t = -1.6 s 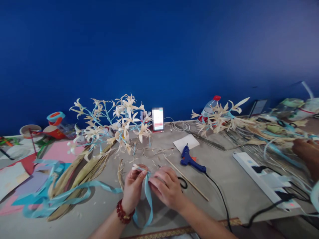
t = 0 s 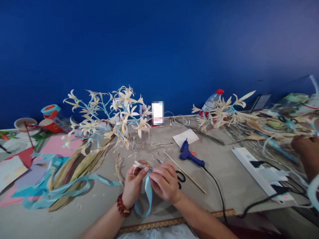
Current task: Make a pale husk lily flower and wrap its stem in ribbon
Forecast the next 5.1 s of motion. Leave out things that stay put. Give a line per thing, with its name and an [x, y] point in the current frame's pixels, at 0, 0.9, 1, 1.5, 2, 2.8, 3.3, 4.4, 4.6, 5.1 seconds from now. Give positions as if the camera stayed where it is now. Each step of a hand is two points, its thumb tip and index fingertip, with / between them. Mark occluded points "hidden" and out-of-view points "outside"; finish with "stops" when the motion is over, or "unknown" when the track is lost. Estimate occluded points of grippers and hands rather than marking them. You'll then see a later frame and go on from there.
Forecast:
left hand: [148, 168]/[147, 167] [149, 169]/[150, 168] [150, 169]/[150, 169] [150, 170]/[150, 171] [152, 172]/[150, 173] [150, 172]/[149, 171] [148, 168]/[147, 167] stops
right hand: [152, 177]/[149, 176] [160, 175]/[156, 173] [160, 173]/[156, 171] [156, 168]/[158, 168] [152, 170]/[156, 171] unknown

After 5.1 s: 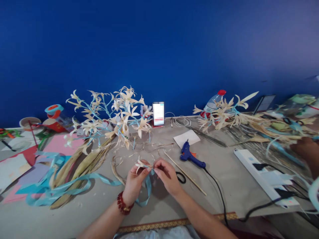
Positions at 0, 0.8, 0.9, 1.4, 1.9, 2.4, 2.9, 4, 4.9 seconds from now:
small pale husk lily flower: [141, 165] [143, 163] [144, 163] [144, 162] [144, 162] [144, 161] [144, 161] [144, 158] [145, 157]
black-handled scissors: [179, 177] [179, 177] [179, 177] [179, 177] [179, 177] [179, 177] [179, 177] [179, 177] [168, 175]
right hand: [155, 168]/[156, 172] [156, 172]/[156, 173] [156, 173]/[155, 173] [157, 168]/[156, 172] [155, 170]/[156, 173] [155, 171]/[156, 173] [156, 170]/[157, 173] [154, 168]/[155, 171] [169, 170]/[170, 173]

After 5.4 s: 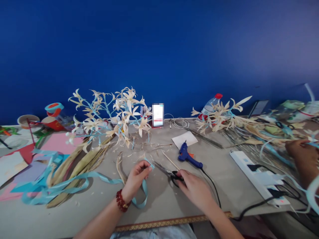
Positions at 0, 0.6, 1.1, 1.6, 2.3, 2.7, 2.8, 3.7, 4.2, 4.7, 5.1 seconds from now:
small pale husk lily flower: [146, 157] [147, 160] [149, 161] [148, 160] [149, 160] [148, 161] [148, 160] [149, 163] stops
long light blue ribbon: [94, 174] [93, 174] [93, 174] [93, 174] [93, 174] [93, 174] [93, 174] [93, 174] [93, 174] [92, 174] [85, 177]
black-handled scissors: [169, 174] [165, 188] [163, 186] [163, 185] [163, 185] [162, 184] [162, 184] [162, 184] [165, 181] [171, 175] [166, 174]
left hand: [152, 167]/[150, 169] [154, 169]/[152, 171] [156, 171]/[153, 173] [155, 170]/[152, 174] [155, 170]/[151, 173] [155, 171]/[151, 174] [155, 171]/[151, 174] [156, 172]/[152, 175] [154, 171]/[150, 173] [139, 157]/[138, 162] [119, 172]/[122, 169]
right hand: [178, 180]/[177, 178] [164, 192]/[170, 197] [161, 188]/[167, 194] [160, 190]/[168, 195] [159, 189]/[168, 194] [158, 188]/[168, 193] [159, 187]/[168, 193] [158, 189]/[168, 192] [160, 185]/[170, 189] [175, 181]/[178, 180] [165, 180]/[165, 178]

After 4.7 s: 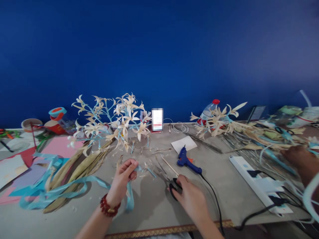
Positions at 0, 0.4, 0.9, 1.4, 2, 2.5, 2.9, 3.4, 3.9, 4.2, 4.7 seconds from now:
small pale husk lily flower: [148, 168] [148, 168] [148, 159] [151, 161] [148, 161] [149, 161] stops
long light blue ribbon: [91, 179] [83, 181] [88, 179] stops
black-handled scissors: [169, 180] [164, 180] [164, 188] stops
left hand: [137, 162]/[136, 167] [117, 177]/[121, 173] [142, 174]/[143, 177] [147, 171]/[148, 175] [148, 174]/[149, 176] [149, 174]/[149, 176] [146, 171]/[147, 175] [148, 174]/[150, 176] stops
right hand: [173, 187]/[176, 186] [164, 186]/[164, 184] [147, 166]/[150, 166] [149, 166]/[153, 167] [146, 169]/[151, 170] stops

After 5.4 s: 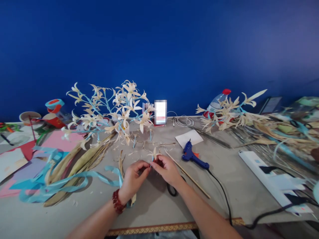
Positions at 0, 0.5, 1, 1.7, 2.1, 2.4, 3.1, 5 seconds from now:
small pale husk lily flower: [154, 154] [153, 155] [153, 155] [150, 157] [146, 158] [144, 157] [144, 158] [135, 154]
blue hot glue gun: [191, 155] [191, 155] [191, 155] [191, 155] [191, 155] [191, 155] [213, 144] [168, 170]
left hand: [151, 168]/[153, 170] [151, 167]/[151, 171] [151, 168]/[153, 172] [148, 166]/[150, 163] [146, 162]/[144, 163] [145, 161]/[144, 163] [146, 162]/[145, 163] [139, 158]/[137, 158]
right hand: [151, 163]/[153, 165] [150, 163]/[153, 165] [151, 162]/[154, 164] [149, 166]/[153, 168] [152, 172]/[153, 164] [198, 162]/[194, 154] [207, 143]/[204, 148] [165, 176]/[166, 175]

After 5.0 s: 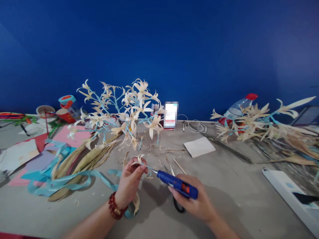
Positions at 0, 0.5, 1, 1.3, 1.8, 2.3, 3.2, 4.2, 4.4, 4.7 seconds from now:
small pale husk lily flower: [140, 160] [140, 160] [140, 161] [140, 160] [139, 160] [138, 159] [141, 161] [133, 160] stops
blue hot glue gun: [177, 184] [177, 185] [177, 185] [177, 186] [176, 186] [178, 176] [196, 162] stops
thin wooden stick: [180, 168] [180, 168] [180, 168] [180, 168] [180, 168] [180, 168] [191, 182] [165, 184] [166, 182] [168, 180]
left hand: [145, 166]/[143, 165] [144, 165]/[142, 164] [144, 166]/[142, 165] [144, 165]/[142, 164] [143, 164]/[142, 163] [141, 164]/[140, 164] [145, 166]/[143, 165] [139, 162]/[137, 163] stops
right hand: [172, 190]/[174, 188] [172, 189]/[173, 189] [172, 189]/[175, 191] [172, 188]/[177, 194] [172, 189]/[178, 193] [175, 181]/[177, 182] [186, 177]/[184, 179] [166, 182]/[159, 175] [167, 181]/[160, 175] [167, 179]/[161, 174]

